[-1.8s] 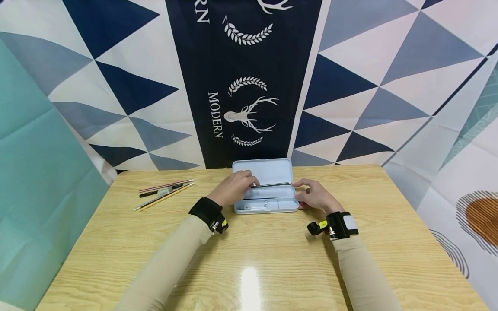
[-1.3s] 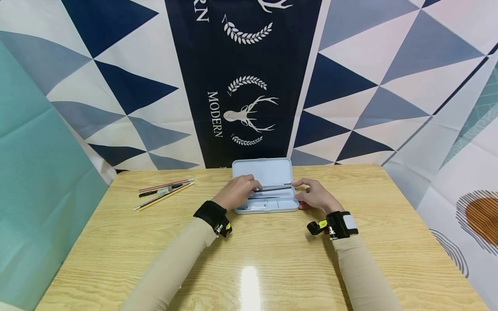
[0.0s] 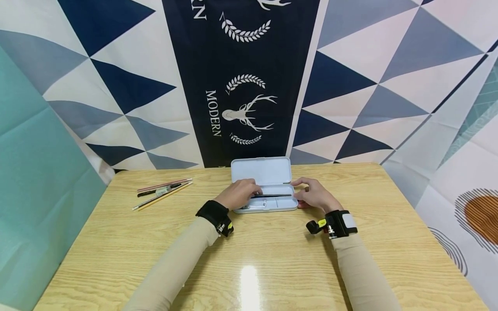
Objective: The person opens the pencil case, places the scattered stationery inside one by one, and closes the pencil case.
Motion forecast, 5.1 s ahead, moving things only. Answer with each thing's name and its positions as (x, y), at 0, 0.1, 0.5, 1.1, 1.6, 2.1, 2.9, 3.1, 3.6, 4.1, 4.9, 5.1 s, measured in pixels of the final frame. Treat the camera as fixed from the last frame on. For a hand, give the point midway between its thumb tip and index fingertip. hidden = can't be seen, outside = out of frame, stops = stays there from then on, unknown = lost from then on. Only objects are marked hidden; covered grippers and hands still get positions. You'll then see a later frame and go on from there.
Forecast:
left hand: (266, 195) (266, 195) (267, 194) (265, 190) (263, 185) (260, 183) (238, 183) (231, 183) (215, 185) (201, 184) (178, 184) (171, 184)

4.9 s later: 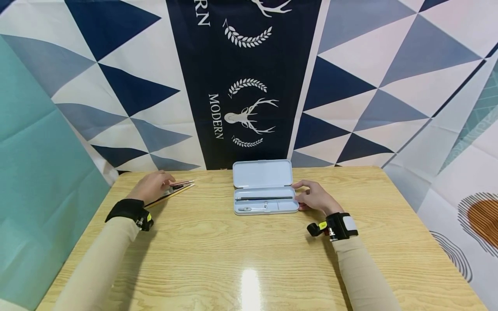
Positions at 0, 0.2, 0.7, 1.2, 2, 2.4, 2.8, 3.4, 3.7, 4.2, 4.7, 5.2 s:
red striped pencil: (168, 186) (168, 186) (168, 186) (168, 186) (168, 185) (168, 184) (168, 184) (168, 183) (167, 180) (166, 176) (165, 173) (173, 175)
left hand: (180, 185) (173, 186) (155, 187) (156, 185) (159, 191) (159, 191) (158, 192) (158, 191) (157, 188) (155, 183) (153, 179) (163, 179)

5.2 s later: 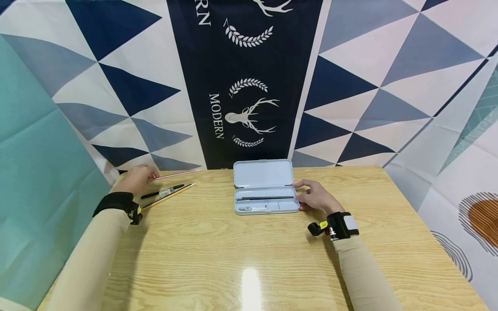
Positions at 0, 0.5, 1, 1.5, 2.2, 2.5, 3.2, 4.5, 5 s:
red striped pencil: (174, 175) (191, 174) (204, 176) (222, 182) (229, 184) (235, 186) (248, 190) (266, 189) (266, 193)
left hand: (163, 179) (180, 179) (193, 180) (211, 183) (218, 185) (224, 187) (240, 190) (256, 191) (257, 193)

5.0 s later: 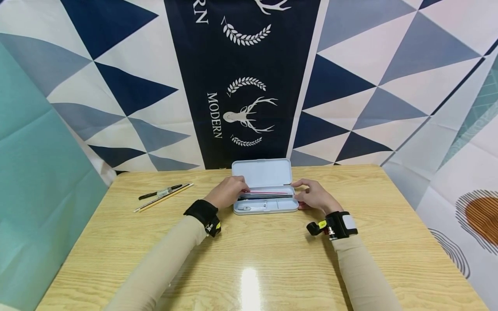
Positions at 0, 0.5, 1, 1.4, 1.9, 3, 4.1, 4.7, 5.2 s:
left hand: (256, 193) (254, 194) (255, 194) (255, 193) (252, 182) (222, 181) (184, 185) (178, 187) (175, 188)

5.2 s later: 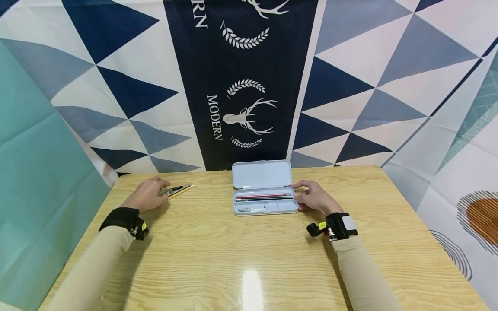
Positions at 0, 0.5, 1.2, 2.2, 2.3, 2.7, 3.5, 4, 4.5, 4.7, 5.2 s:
small white eraser in a sleeve: (166, 193) (165, 193) (166, 193) (164, 182) (165, 181) (167, 181) (189, 184) (203, 192) (212, 195) (216, 196) (229, 199)
left hand: (176, 190) (176, 194) (175, 194) (174, 184) (174, 183) (178, 183) (198, 186) (212, 193) (221, 197) (225, 198) (240, 198)

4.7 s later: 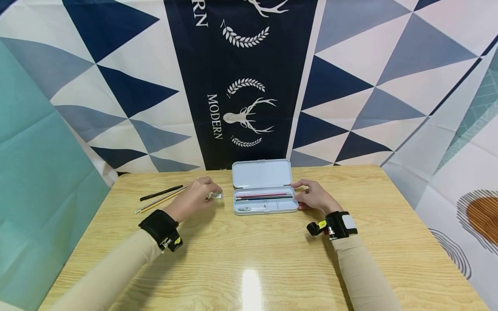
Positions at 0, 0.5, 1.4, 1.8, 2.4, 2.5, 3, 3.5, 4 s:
small white eraser in a sleeve: (216, 195) (229, 198) (252, 194) (265, 193) (282, 192) (284, 192) (285, 197) (287, 203) (286, 203)
left hand: (225, 197) (240, 197) (263, 196) (275, 193) (292, 193) (293, 193) (295, 198) (294, 204) (292, 205)

